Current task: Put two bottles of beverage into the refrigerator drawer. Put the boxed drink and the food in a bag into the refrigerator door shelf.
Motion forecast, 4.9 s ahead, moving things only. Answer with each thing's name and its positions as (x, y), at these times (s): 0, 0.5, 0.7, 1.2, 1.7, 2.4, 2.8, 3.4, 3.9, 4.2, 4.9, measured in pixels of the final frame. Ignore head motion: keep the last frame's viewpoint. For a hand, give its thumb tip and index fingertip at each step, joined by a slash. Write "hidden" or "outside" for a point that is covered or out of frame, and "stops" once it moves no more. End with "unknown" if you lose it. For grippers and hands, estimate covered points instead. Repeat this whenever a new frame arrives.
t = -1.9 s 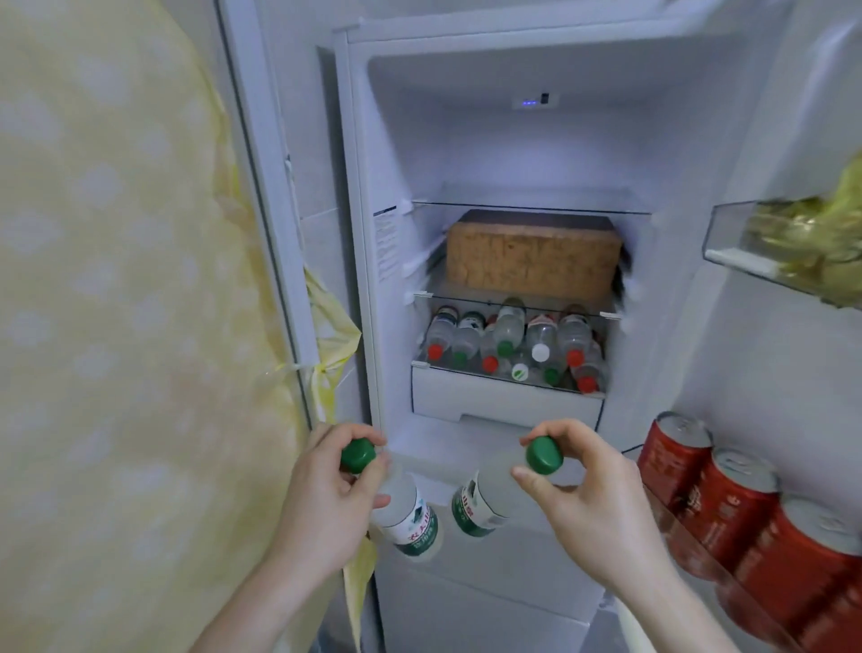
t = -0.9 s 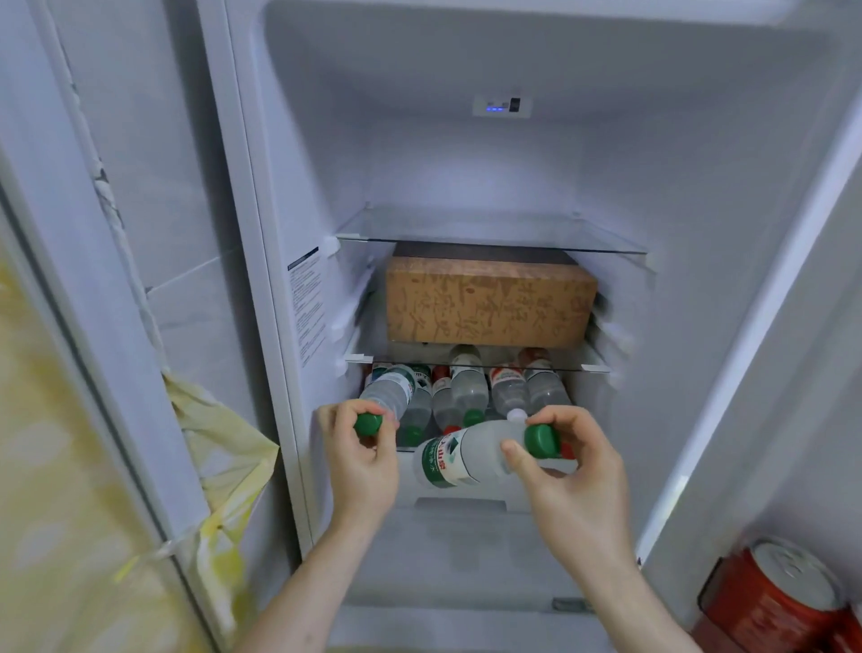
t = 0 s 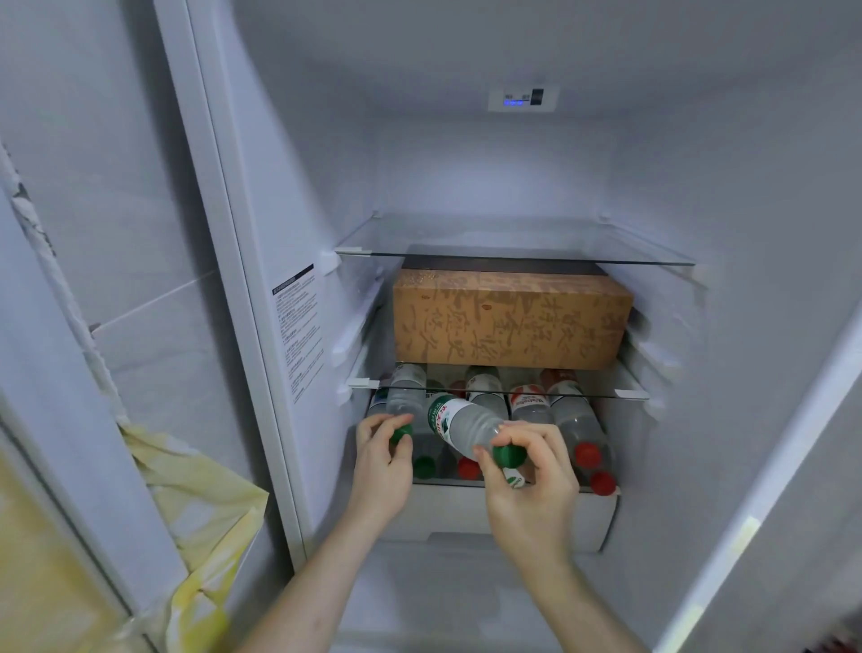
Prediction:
green-capped water bottle: (470, 427) (453, 415) (448, 410) (445, 402) (446, 403) (446, 403) (446, 403) (446, 403) hidden hidden hidden
left hand: (401, 437)/(411, 416) (399, 445)/(411, 415) (397, 448)/(411, 416) (423, 464)/(423, 413) (456, 454)/(447, 405) (450, 451)/(443, 404) (440, 476)/(444, 424) outside unknown
right hand: (483, 450)/(495, 445) (458, 450)/(452, 448) (448, 459)/(441, 454) (460, 465)/(447, 458) (479, 449)/(496, 416) (497, 442)/(508, 408) (507, 484)/(511, 442) outside/(316, 648) outside unknown

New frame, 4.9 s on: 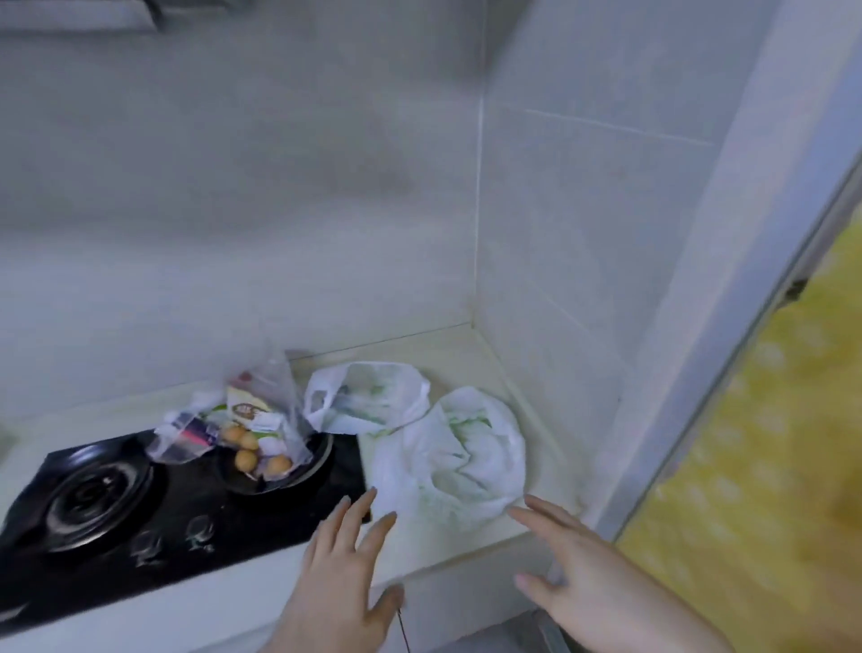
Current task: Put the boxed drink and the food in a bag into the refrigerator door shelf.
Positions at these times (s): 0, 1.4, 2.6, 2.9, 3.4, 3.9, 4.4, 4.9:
yellow shredded coconut pouch: (250, 408) (250, 408) (196, 396) (141, 447) (125, 456) (155, 451) (249, 445) (403, 486)
small white milk carton: (271, 436) (271, 436) (271, 436) (269, 433) (276, 437) (268, 416) (343, 447) (502, 539)
left hand: (403, 614)/(396, 539) (210, 441)/(204, 408) (154, 375)/(158, 378) (96, 417)/(101, 417) (76, 434)/(80, 434) (106, 423)/(108, 427) (212, 414)/(212, 415) (379, 455)/(379, 464)
right hand: (512, 568)/(504, 496) (305, 439)/(302, 404) (282, 434)/(281, 417) (253, 431)/(252, 409) (266, 425)/(264, 410) (250, 403)/(240, 382) (321, 435)/(310, 412) (490, 537)/(487, 499)

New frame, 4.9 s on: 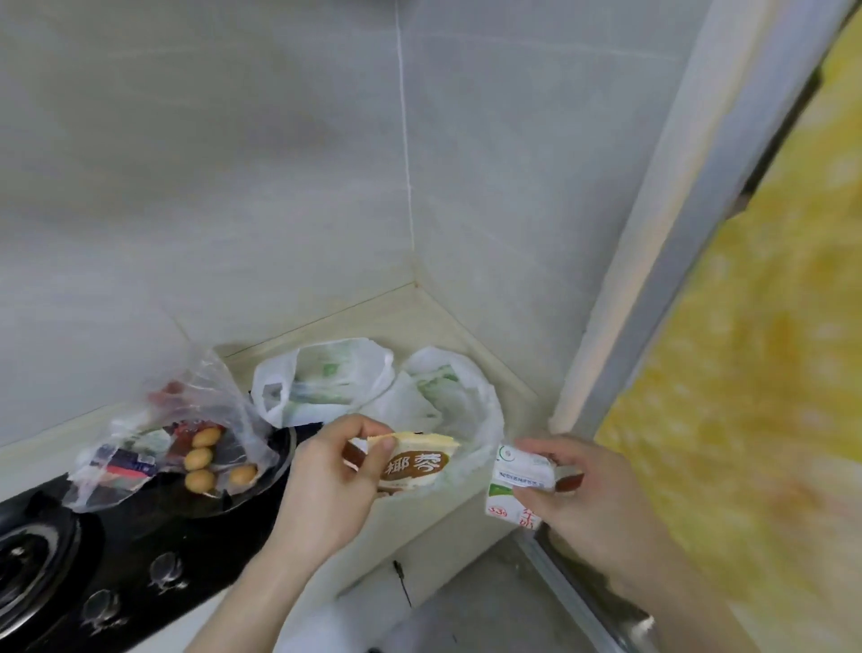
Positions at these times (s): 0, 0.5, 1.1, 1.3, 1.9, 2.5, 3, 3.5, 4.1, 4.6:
yellow shredded coconut pouch: (411, 463) (836, 634) outside hidden hidden hidden hidden hidden hidden hidden
small white milk carton: (520, 487) outside hidden hidden hidden hidden hidden hidden hidden hidden
left hand: (388, 440)/(392, 449) (801, 571)/(815, 582) outside unknown
right hand: (522, 491)/(513, 455) outside unknown

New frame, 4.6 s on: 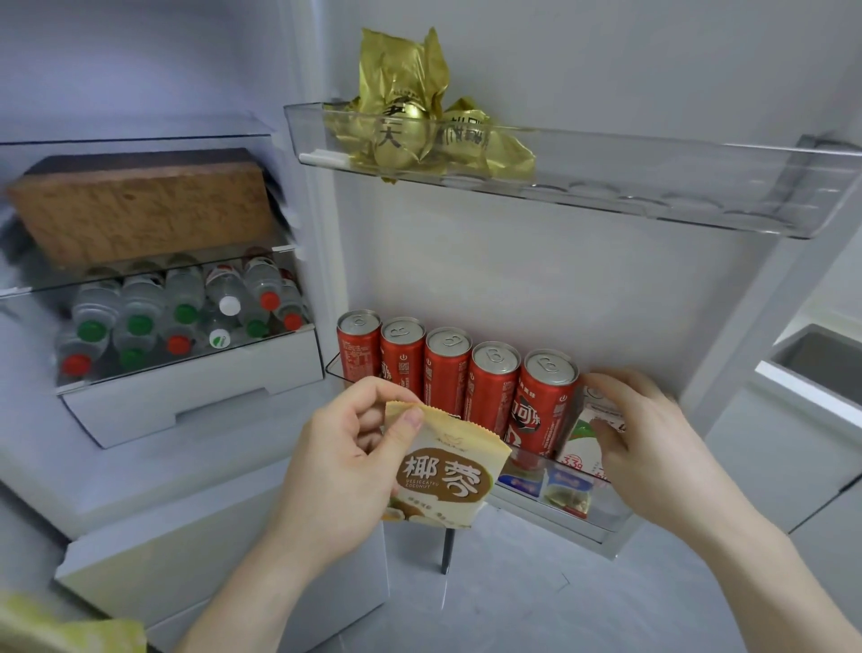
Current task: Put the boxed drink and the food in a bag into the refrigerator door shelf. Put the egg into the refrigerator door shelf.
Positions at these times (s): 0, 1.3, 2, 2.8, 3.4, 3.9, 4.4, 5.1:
yellow shredded coconut pouch: (443, 470) (633, 397) (598, 451) (618, 413) hidden hidden hidden hidden
small white milk carton: (590, 442) (605, 473) hidden hidden hidden hidden hidden hidden
left hand: (413, 411)/(420, 413) (456, 452)/(468, 422) (446, 454)/(465, 421) (413, 452)/(449, 414) (144, 478)/(146, 430) outside unknown
right hand: (604, 425)/(580, 371) (694, 336)/(684, 340) (641, 392)/(634, 408) (509, 431)/(482, 385) (205, 475)/(185, 405) outside unknown

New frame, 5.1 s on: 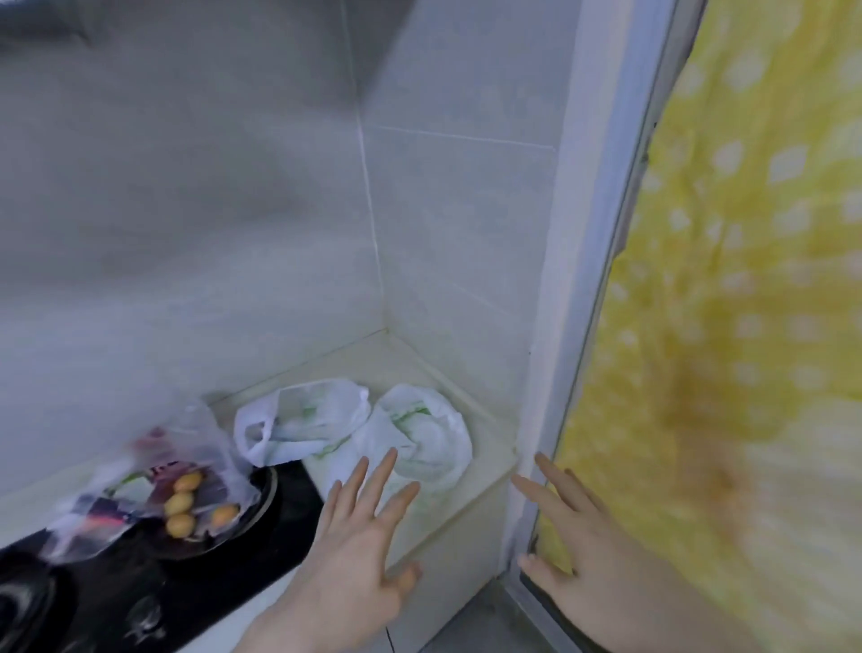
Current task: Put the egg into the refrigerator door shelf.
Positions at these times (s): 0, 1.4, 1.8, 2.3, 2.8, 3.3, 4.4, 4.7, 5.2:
brown egg: (181, 525) (181, 525) (181, 525) (181, 523) hidden hidden (154, 511) (183, 490) (328, 453)
brown egg: (224, 516) (224, 516) (220, 515) (216, 514) (212, 513) (214, 512) (227, 485) (243, 476) (379, 458)
left hand: (425, 549)/(417, 465) (199, 553)/(175, 529) (165, 544)/(159, 520) (162, 546)/(179, 512) (171, 540)/(183, 510) (174, 533)/(188, 511) (152, 509)/(148, 490) (179, 490)/(177, 470) (322, 454)/(327, 434)
right hand: (511, 543)/(505, 462) (267, 507)/(248, 489) (213, 518)/(192, 508) (227, 519)/(206, 518) (228, 522)/(213, 500) (208, 525)/(206, 507) (218, 507)/(218, 483) (232, 495)/(232, 471) (364, 472)/(372, 445)

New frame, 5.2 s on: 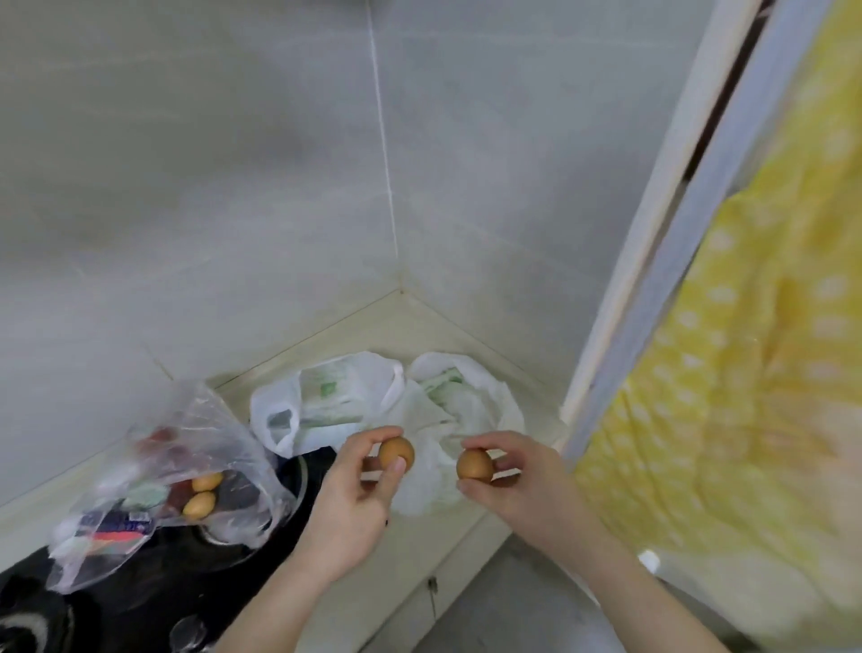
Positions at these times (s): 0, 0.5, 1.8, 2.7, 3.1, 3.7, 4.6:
brown egg: (396, 455) (780, 534) hidden hidden hidden hidden hidden
brown egg: (474, 466) outside hidden hidden hidden hidden hidden
left hand: (397, 463)/(400, 438) (787, 544)/(799, 511) unknown
right hand: (458, 484)/(462, 450) outside unknown

